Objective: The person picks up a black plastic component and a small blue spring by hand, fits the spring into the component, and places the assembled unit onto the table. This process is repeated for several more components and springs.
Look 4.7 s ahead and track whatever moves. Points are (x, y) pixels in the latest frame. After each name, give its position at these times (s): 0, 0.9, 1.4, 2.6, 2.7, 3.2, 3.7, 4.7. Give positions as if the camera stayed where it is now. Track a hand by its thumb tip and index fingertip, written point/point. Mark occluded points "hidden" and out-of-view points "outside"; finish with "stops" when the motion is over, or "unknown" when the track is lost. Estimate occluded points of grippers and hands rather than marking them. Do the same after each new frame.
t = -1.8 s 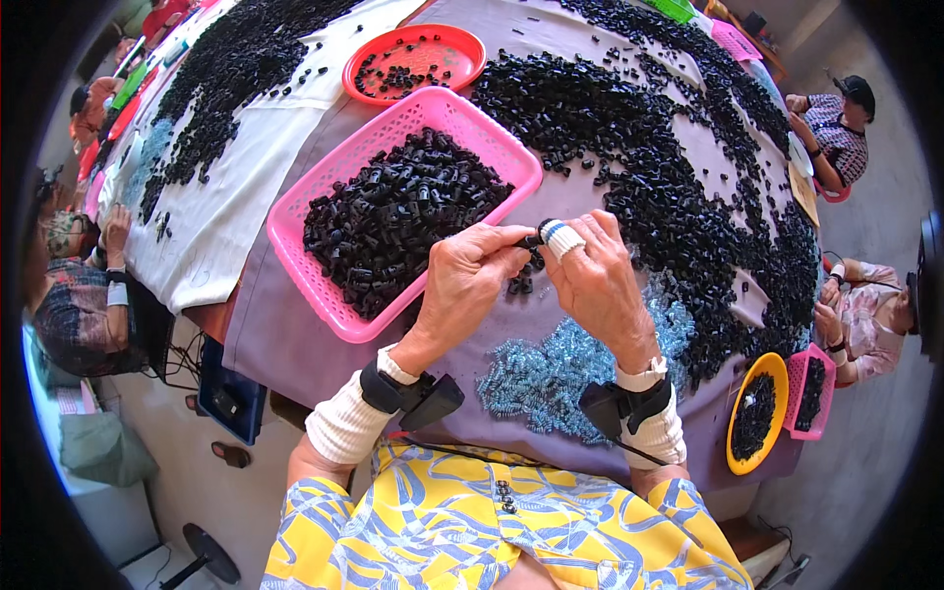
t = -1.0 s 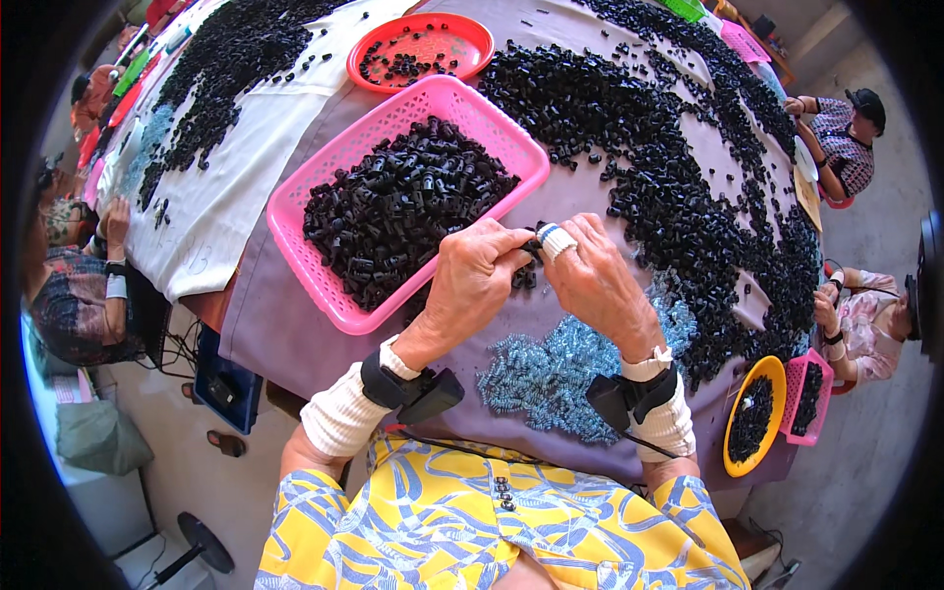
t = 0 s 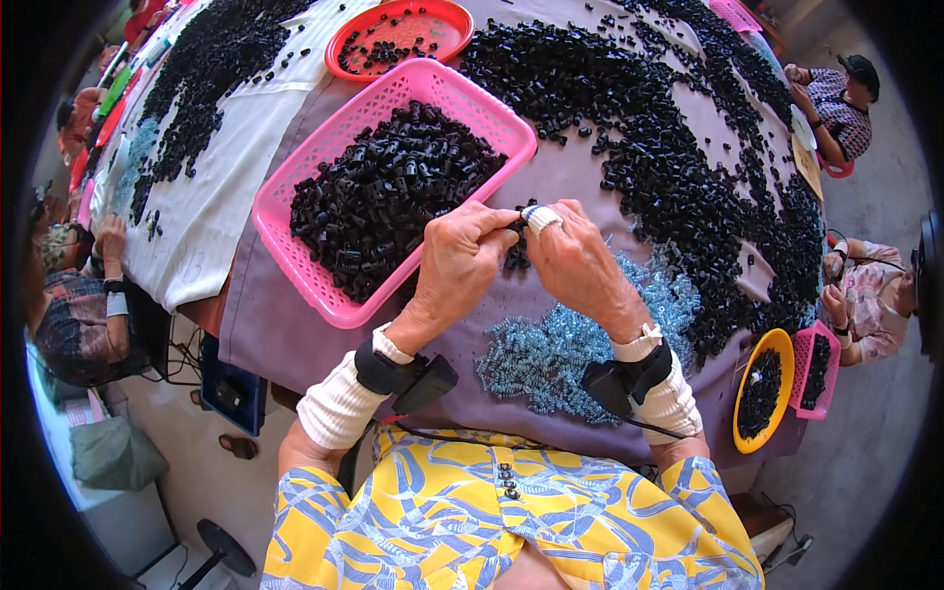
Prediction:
black plastic component: hidden hidden hidden (532, 245) (532, 237) (511, 227) (514, 224) (521, 239)
left hand: (507, 233)/(514, 210) (507, 208)/(529, 222) (492, 198)/(520, 220) (503, 227)/(509, 224) (520, 234)/(524, 233) (512, 240)/(517, 222) (499, 227)/(505, 217) (518, 252)/(520, 231)
right hand: (532, 239)/(537, 240) (517, 230)/(538, 225) (526, 233)/(545, 232) (532, 258)/(548, 242) (527, 255)/(541, 238) (549, 264)/(548, 260) (540, 245)/(546, 232) (532, 242)/(537, 222)

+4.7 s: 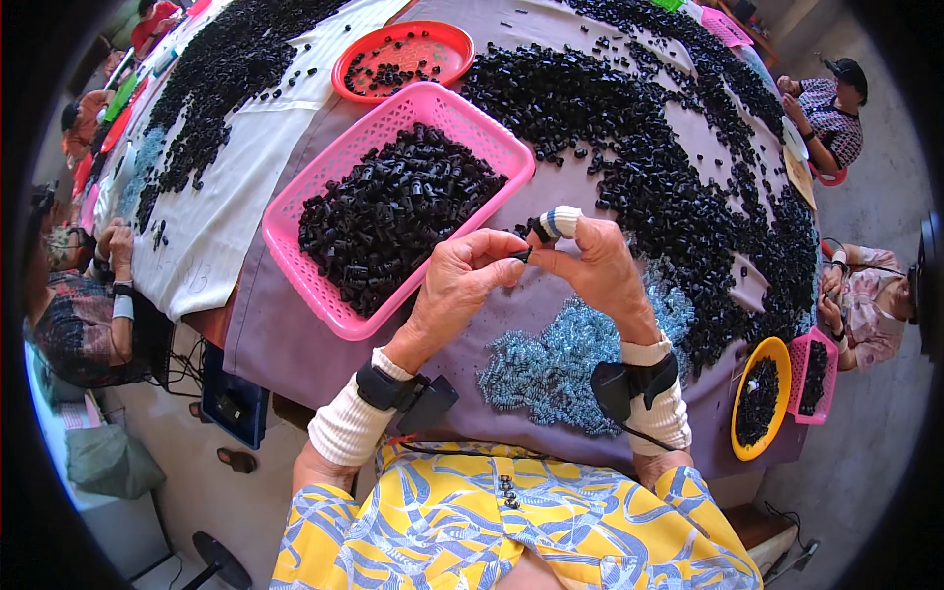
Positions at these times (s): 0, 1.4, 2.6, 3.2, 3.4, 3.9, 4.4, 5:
black plastic component: (521, 255) (499, 220) (513, 220) (518, 228) (517, 228) (517, 234) stops
left hand: (518, 267)/(520, 248) (496, 226)/(500, 214) (515, 229)/(513, 212) (518, 238)/(521, 218) (519, 235)/(521, 219) (517, 245)/(521, 225) stops
right hand: (531, 258)/(537, 239) (520, 235)/(513, 219) (536, 229)/(538, 223) (539, 229)/(548, 220) (537, 229)/(546, 221) (535, 236)/(544, 234) stops

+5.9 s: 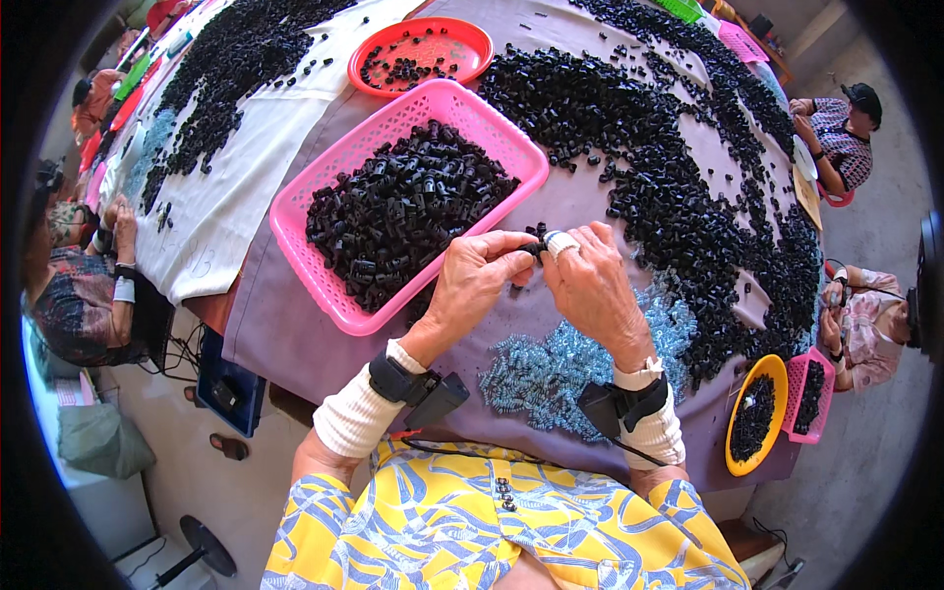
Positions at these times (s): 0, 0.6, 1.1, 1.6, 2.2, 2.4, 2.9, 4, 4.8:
left hand: (527, 256)/(533, 241) (531, 263)/(541, 252) (526, 263)/(540, 243) (523, 259)/(532, 248) (521, 249)/(540, 257) (522, 244)/(545, 258) (518, 248)/(540, 260) (521, 252)/(544, 256) (504, 234)/(534, 261)
right hand: (550, 257)/(557, 257) (555, 271)/(559, 269) (549, 266)/(552, 266) (546, 259)/(552, 263) (534, 269)/(552, 259) (531, 268)/(550, 261) (530, 270)/(552, 265) (528, 273)/(550, 267) (536, 262)/(555, 255)

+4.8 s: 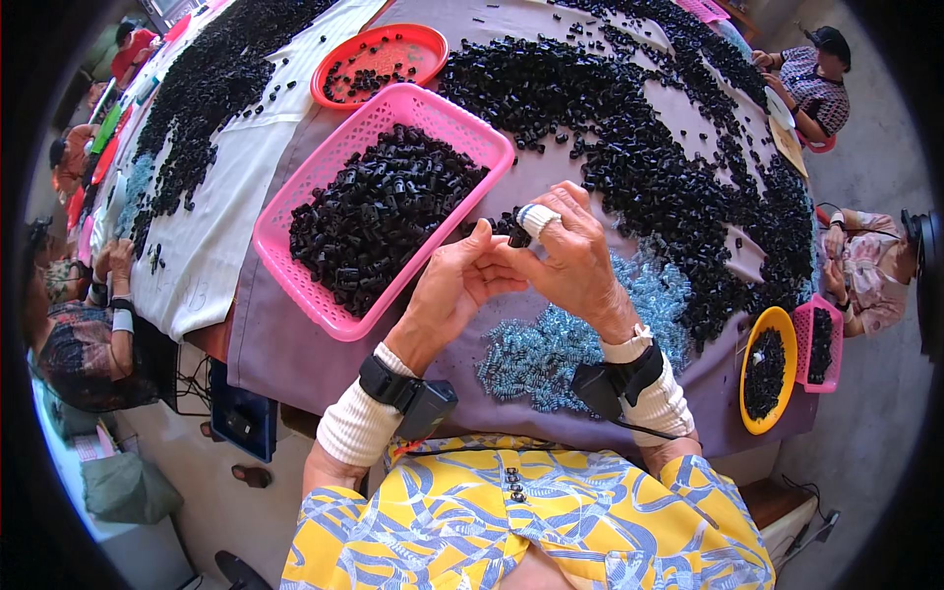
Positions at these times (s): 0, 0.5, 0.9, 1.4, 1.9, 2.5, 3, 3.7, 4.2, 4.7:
black plastic component: (518, 237) (525, 258) hidden hidden hidden hidden hidden hidden hidden hidden
black plastic component: hidden hidden hidden hidden (514, 264) (490, 252) (495, 250) (503, 254) (504, 256) (496, 238)
small blue spring: hidden hidden hidden hidden hidden hidden hidden (554, 237) (511, 249) hidden
left hand: (476, 222)/(510, 244) (504, 254)/(526, 261) (405, 211)/(435, 215) (416, 225)/(441, 230) (490, 255)/(498, 257) (479, 256)/(491, 238) (486, 255)/(496, 238) (495, 259)/(505, 245) (500, 261)/(506, 246) (496, 246)/(501, 227)
right hand: (510, 244)/(528, 234) (516, 267)/(532, 253) (512, 262)/(535, 219) (530, 262)/(527, 262) (522, 274)/(526, 260) (580, 238)/(582, 232) (576, 236)/(580, 230) (553, 247)/(558, 239) (518, 255)/(515, 235) (505, 239)/(505, 216)

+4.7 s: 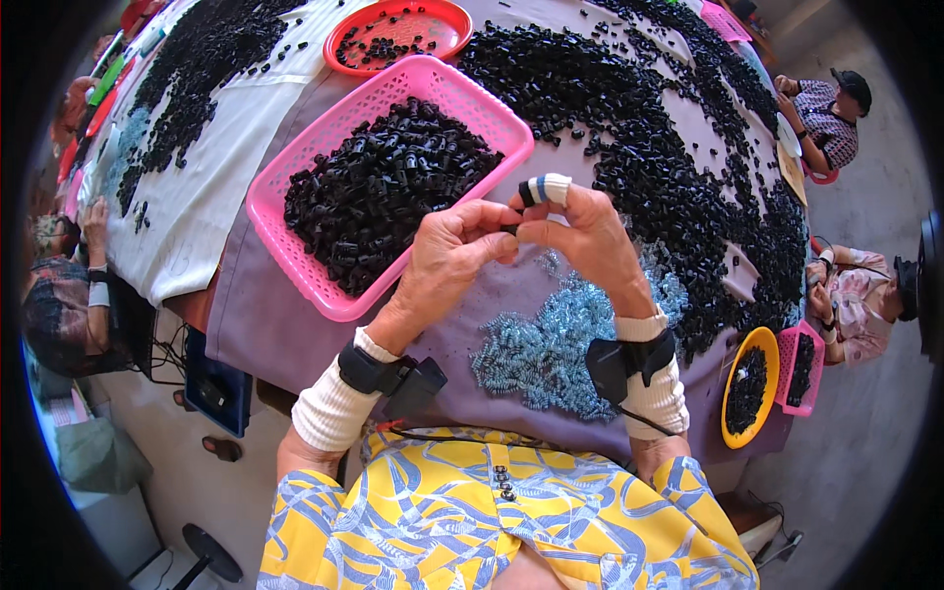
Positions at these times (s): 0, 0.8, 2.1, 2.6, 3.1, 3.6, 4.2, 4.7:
black plastic component: (510, 229) (484, 204) (535, 190) (532, 195) (533, 200) stops
left hand: (511, 237)/(517, 218) (479, 211)/(485, 194) (534, 202)/(537, 180) (529, 203)/(536, 186) (526, 211)/(532, 195) stops
right hand: (520, 231)/(523, 207) (517, 241)/(522, 237) (555, 200)/(567, 181) (549, 200)/(558, 191) (562, 209)/(566, 206) (553, 209)/(558, 209) stops

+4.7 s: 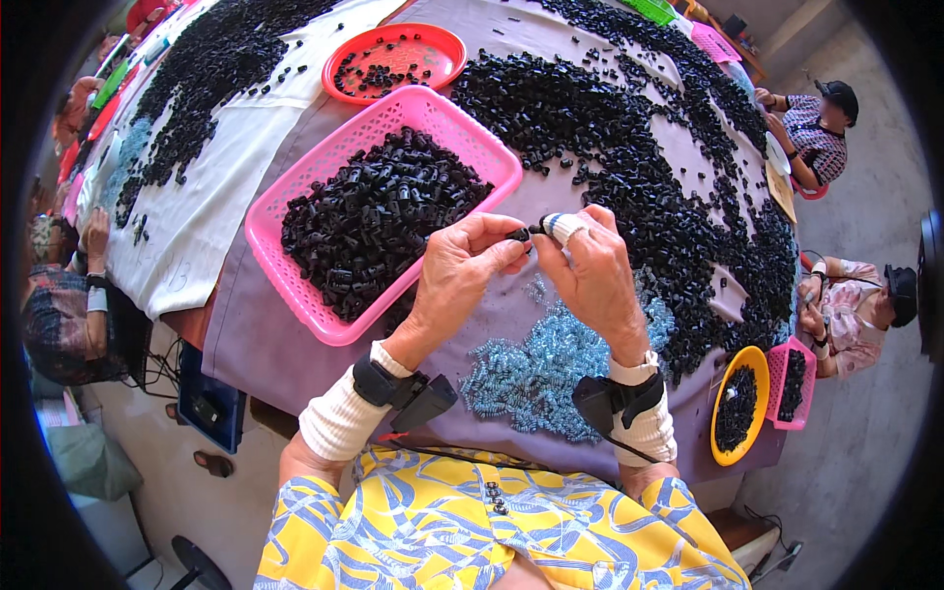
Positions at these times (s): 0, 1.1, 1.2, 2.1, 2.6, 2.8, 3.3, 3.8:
left hand: (515, 244)/(520, 228) (509, 252)/(517, 236) (508, 254)/(517, 238) (502, 260)/(512, 240) (505, 254)/(514, 241) (508, 247)/(516, 239) (503, 234)/(526, 247) (498, 237)/(516, 252)
right hand: (539, 242)/(547, 242) (544, 255)/(542, 249) (542, 257)/(543, 251) (532, 266)/(534, 257) (527, 261)/(529, 255) (515, 258)/(531, 249) stops

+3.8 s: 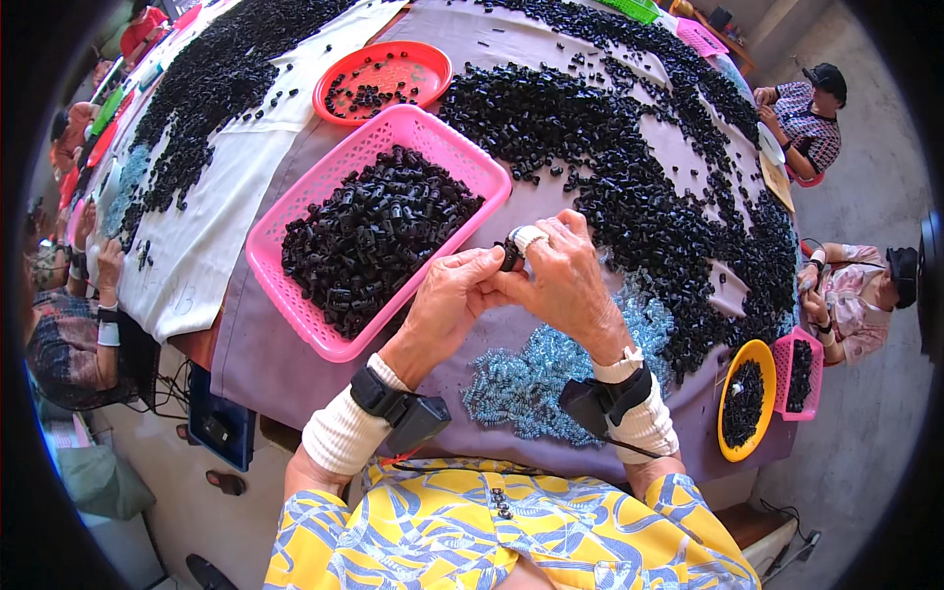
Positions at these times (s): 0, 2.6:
black plastic component: (509, 255) (528, 285)
left hand: (489, 250)/(508, 263) (505, 272)/(531, 288)
right hand: (504, 271)/(523, 264) (507, 297)/(532, 273)

